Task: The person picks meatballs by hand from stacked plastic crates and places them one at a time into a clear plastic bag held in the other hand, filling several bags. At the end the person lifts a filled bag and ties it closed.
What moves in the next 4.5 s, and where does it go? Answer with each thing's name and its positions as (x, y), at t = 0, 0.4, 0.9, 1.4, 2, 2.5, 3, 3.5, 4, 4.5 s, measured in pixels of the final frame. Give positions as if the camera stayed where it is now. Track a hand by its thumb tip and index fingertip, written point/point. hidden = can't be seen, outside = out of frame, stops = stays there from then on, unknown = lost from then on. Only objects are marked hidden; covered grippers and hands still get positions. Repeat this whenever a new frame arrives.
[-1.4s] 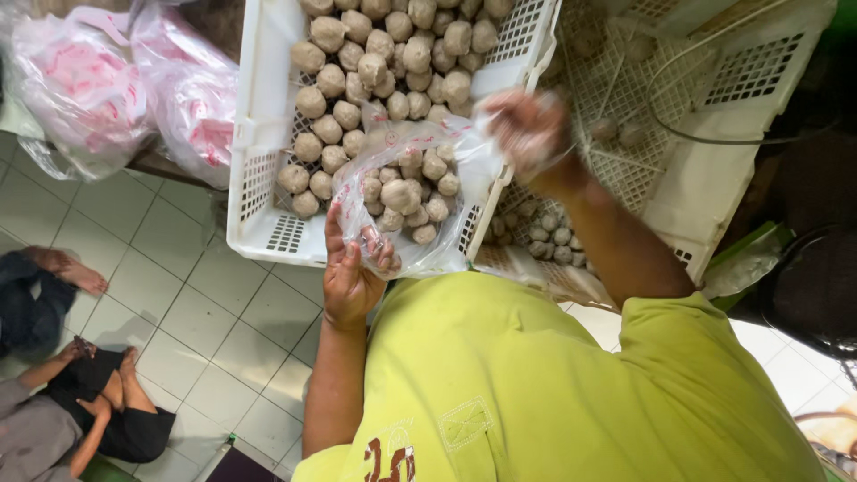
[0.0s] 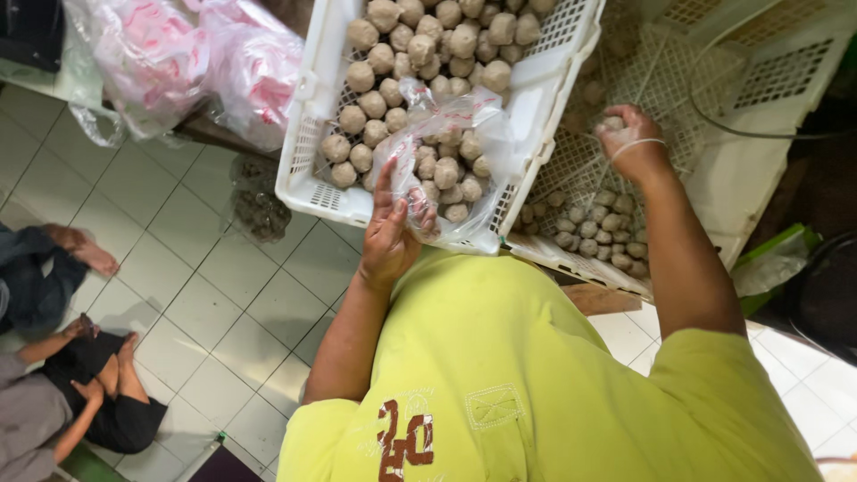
left hand: (402, 203)/(391, 159) (396, 204)/(384, 162) (391, 209)/(377, 167) (389, 210)/(374, 168) (391, 211)/(377, 169) (394, 210)/(382, 167) (393, 208)/(380, 166) (397, 207)/(389, 165) (399, 208)/(387, 165) (414, 201)/(409, 156)
right hand: (597, 129)/(604, 110) (581, 104)/(583, 78) (588, 138)/(590, 118) (591, 108)/(579, 89) (528, 119)/(528, 97) (569, 124)/(567, 106) (613, 12)/(616, 3) (580, 83)/(580, 72) (606, 13)/outside (606, 88)/(602, 98)

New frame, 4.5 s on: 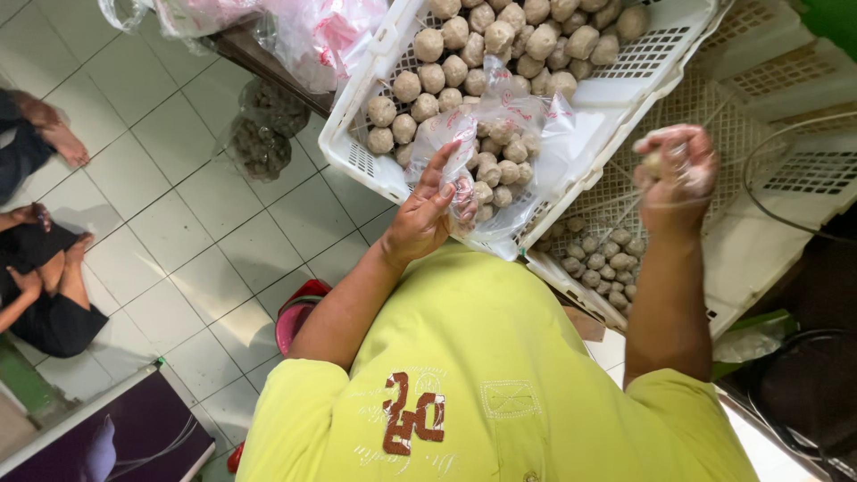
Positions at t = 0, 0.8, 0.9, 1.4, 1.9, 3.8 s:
clear plastic bag of meatballs: (491, 163) (490, 166) (489, 162) (488, 158) (472, 170) (200, 287)
left hand: (452, 190)/(458, 143) (475, 215)/(489, 166) (465, 216)/(479, 167) (407, 146)/(420, 113) (363, 144)/(372, 88) (14, 268)/(50, 269)
right hand: (671, 136)/(662, 144) (534, 183)/(562, 153) (544, 200)/(554, 162) (662, 96)/(640, 114) (571, 142)/(570, 139) (539, 240)/(543, 225)

